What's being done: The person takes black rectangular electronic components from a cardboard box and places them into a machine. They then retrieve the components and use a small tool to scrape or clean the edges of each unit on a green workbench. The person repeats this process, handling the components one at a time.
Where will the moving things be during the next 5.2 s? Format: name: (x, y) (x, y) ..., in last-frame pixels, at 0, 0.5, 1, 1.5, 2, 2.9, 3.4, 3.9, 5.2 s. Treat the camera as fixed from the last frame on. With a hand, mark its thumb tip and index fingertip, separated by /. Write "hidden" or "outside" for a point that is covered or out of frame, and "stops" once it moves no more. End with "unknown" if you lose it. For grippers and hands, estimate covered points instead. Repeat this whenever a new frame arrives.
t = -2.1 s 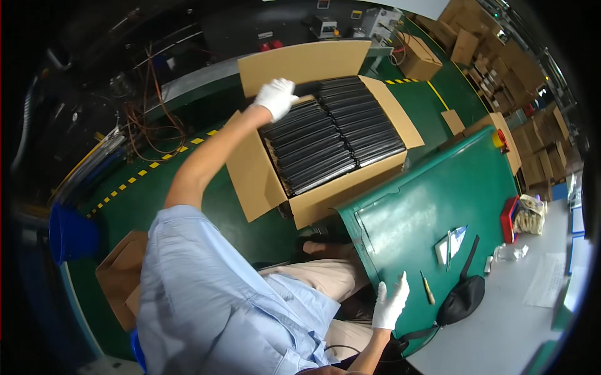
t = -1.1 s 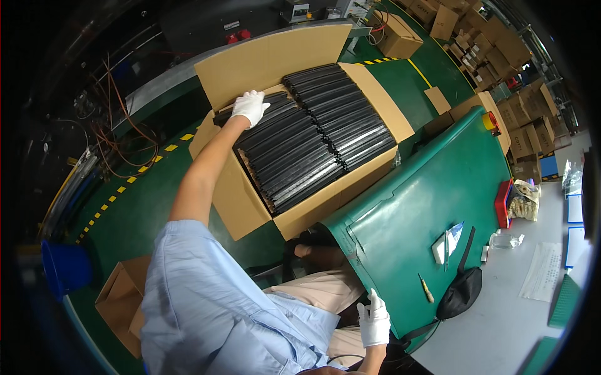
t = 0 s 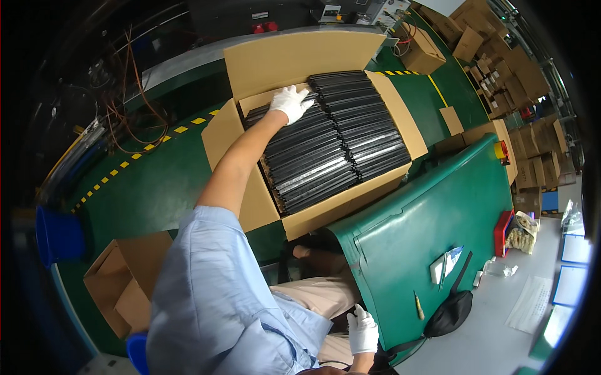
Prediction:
left hand: (313, 102)/(305, 91) (285, 103)/(292, 95) (237, 116)/(276, 100) (281, 109)/(288, 88) (298, 126)/(289, 93) (258, 129)/(298, 100) (291, 115)/(312, 97) (346, 147)/(351, 128) outside
right hand: (351, 316)/(357, 308) (351, 318)/(358, 310) (350, 316)/(357, 307) (351, 318)/(357, 310) (349, 319)/(356, 310) (346, 329)/(354, 321) outside unknown

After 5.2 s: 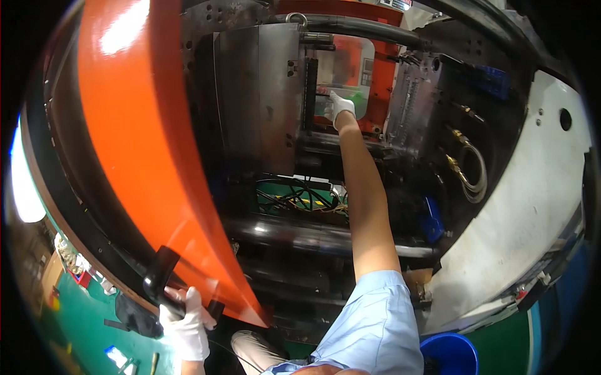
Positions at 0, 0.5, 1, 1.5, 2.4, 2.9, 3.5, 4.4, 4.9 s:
orange sliding machine door with window: (127, 164) (114, 188) (145, 172) (200, 226) (124, 177) (109, 255) (100, 289) (265, 174) (358, 202)
small black plastic sprue: (323, 94) (333, 68) (372, 56) (431, 370) hidden hidden hidden hidden hidden
long black plastic grille part: (311, 94) (311, 94) (311, 94) (315, 93) (320, 92) (344, 96) (344, 101) (514, 353) hidden
long black plastic grille part: hidden hidden hidden hidden hidden (322, 91) (321, 91) (497, 316) (512, 357)
left hand: (190, 290)/(183, 298) (176, 288)/(175, 298) (187, 282)/(186, 295) (191, 281)/(195, 305) (190, 295)/(182, 304) (185, 292)/(183, 301) (190, 287)/(188, 296) (318, 341)/(304, 328) (461, 340)/(454, 341)
right hand: (331, 93)/(329, 98) (345, 60)/(339, 63) (391, 51)/(382, 50) (450, 344)/(456, 330) (318, 64)/(329, 63) (342, 60)/(346, 61) (322, 62)/(328, 63) (550, 264)/(544, 236) unknown

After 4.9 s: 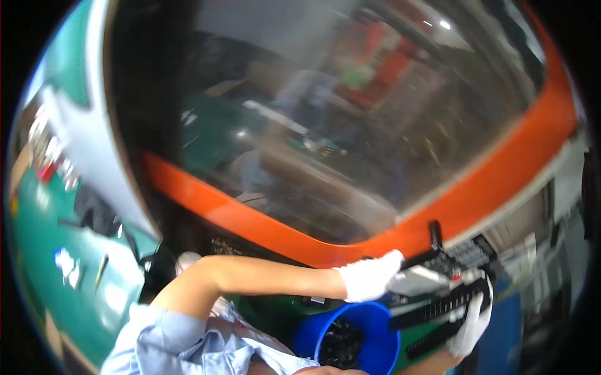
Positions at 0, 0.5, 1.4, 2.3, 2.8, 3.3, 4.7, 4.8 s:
orange sliding machine door with window: (343, 131) (180, 184) stops
long black plastic grille part: (435, 338) (284, 358) (110, 295) (106, 302) stops
long black plastic grille part: (439, 306) (305, 362) (132, 352) (137, 352) (130, 355) (129, 351) (141, 342) (140, 341)
slim green utility knife: hidden (65, 281) (65, 281) (68, 253) (71, 261) stops
white block in blue and clear wrapper: (68, 267) (68, 267) (68, 267) (68, 267) (65, 270) (75, 288) (118, 300) (106, 295)
left hand: (397, 271)/(389, 275) (391, 279)/(383, 267) (109, 345)/(106, 346) (114, 342)/(114, 341) (112, 343)/(110, 346) (111, 343)/(108, 343) (133, 341)/(123, 344) (131, 340)/(125, 344)
right hand: (480, 291)/(482, 276) (414, 298)/(416, 278) (107, 326)/(95, 317) (85, 250)/(87, 245) (75, 287)/(76, 266) (72, 283)/(81, 293) (127, 332)/(110, 319) (125, 332)/(112, 319)

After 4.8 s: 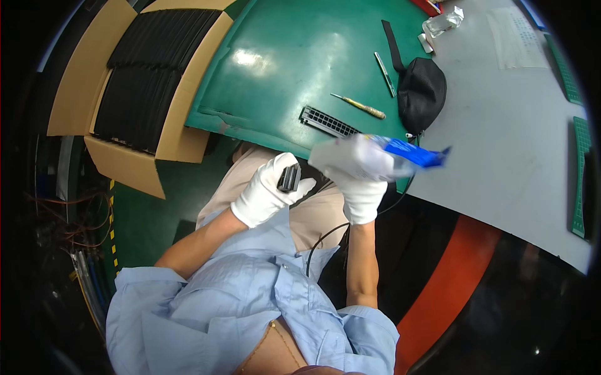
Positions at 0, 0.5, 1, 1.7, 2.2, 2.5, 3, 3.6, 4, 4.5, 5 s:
long black plastic grille part: (289, 178) (291, 182) (291, 188) (287, 173) (279, 158) (282, 159) (274, 153) (289, 229) (251, 158) (254, 169) (263, 185)
slim green utility knife: (385, 74) (385, 74) (385, 74) (385, 74) (386, 70) (386, 56) (351, 53) (356, 66) stops
white block in blue and clear wrapper: (374, 158) (376, 173) (379, 134) (367, 87) (349, 56) stops
yellow-handled scraper tool: (361, 107) (361, 107) (361, 107) (361, 107) (361, 107) (361, 107) (361, 107) (363, 137) (312, 212) (269, 243) (270, 214)
left hand: (308, 189)/(296, 175) (308, 192)/(299, 172) (311, 192)/(297, 185) (313, 183)/(297, 177) (304, 166)/(290, 163) (306, 168)/(293, 165) (301, 159)/(287, 156) (320, 267)/(330, 261) (285, 197)/(303, 184) (260, 150)/(272, 156) (270, 170)/(281, 179)
right hand: (316, 176)/(332, 156) (314, 180)/(336, 154) (336, 154)/(353, 136) (354, 106)/(374, 98) (390, 78)/(391, 80) (391, 70)/(394, 64) (363, 70)/(370, 66) (362, 144)/(361, 133) (281, 212)/(288, 207) (251, 233)/(264, 217) (278, 220)/(277, 213)

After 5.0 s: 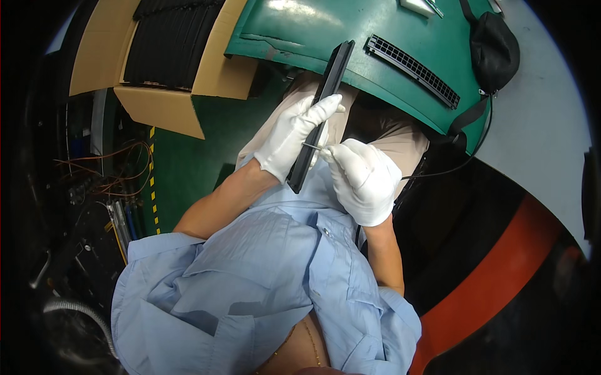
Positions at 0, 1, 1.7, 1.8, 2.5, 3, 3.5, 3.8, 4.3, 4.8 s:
long black plastic grille part: (319, 116) (316, 115) (310, 145) (310, 151) (318, 166) (323, 164) (323, 163) (338, 125) (333, 153) (336, 166)
yellow-handled scraper tool: (327, 151) (313, 185) (311, 194) (312, 193) (365, 145) (385, 122) (394, 122) (390, 133) (356, 153) (356, 172)
left hand: (329, 97)/(341, 111) (327, 96)/(338, 110) (296, 120)/(314, 155) (295, 126)/(313, 161) (302, 153)/(310, 189) (306, 153)/(312, 189) (313, 144)/(320, 186) (338, 47)/(358, 117) (328, 102)/(331, 157) (331, 113)/(330, 169)
right hand: (336, 161)/(336, 150) (325, 193)/(321, 183) (323, 199)/(318, 192) (325, 200)/(320, 192) (366, 148)/(374, 151) (388, 123)/(394, 121) (368, 110)/(366, 97) (354, 126)/(378, 79) (369, 166)/(369, 158) (366, 183)/(366, 172)

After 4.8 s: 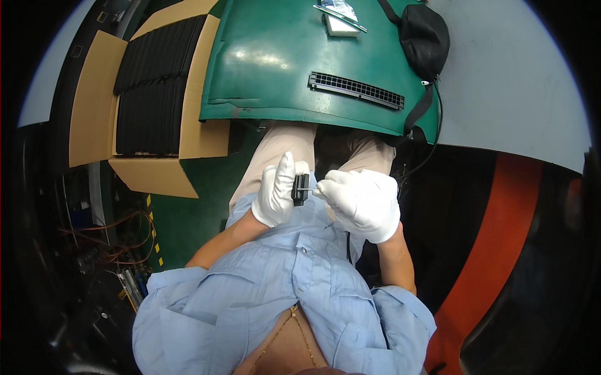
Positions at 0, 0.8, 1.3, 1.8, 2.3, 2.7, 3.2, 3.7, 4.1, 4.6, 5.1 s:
long black plastic grille part: (300, 189) (295, 109) (275, 138) (274, 133) (282, 145) (285, 183) (295, 190) (287, 160) (294, 178) (300, 189) (314, 177)
yellow-handled scraper tool: (320, 190) (343, 183) (289, 157) (285, 197) (293, 185) (304, 174) (330, 122) (320, 149) (311, 172) (318, 187) hidden
left hand: (282, 149)/(299, 194) (239, 86)/(194, 69) (278, 103)/(292, 109) (280, 100)/(291, 111) (267, 108)/(290, 137) (268, 160)/(288, 191) (273, 180)/(288, 186) (264, 125)/(301, 144) (273, 134)/(295, 181) (281, 147)/(300, 189) (326, 213)/(327, 126)
right hand: (331, 197)/(325, 187) (309, 160)/(317, 154) (292, 160)/(292, 154) (293, 202)/(289, 195) (306, 194)/(295, 184) (315, 181)/(309, 173) (338, 130)/(336, 121) (283, 169)/(292, 140) (318, 173)/(319, 168) (331, 191)/(322, 181) (301, 193)/(315, 185)

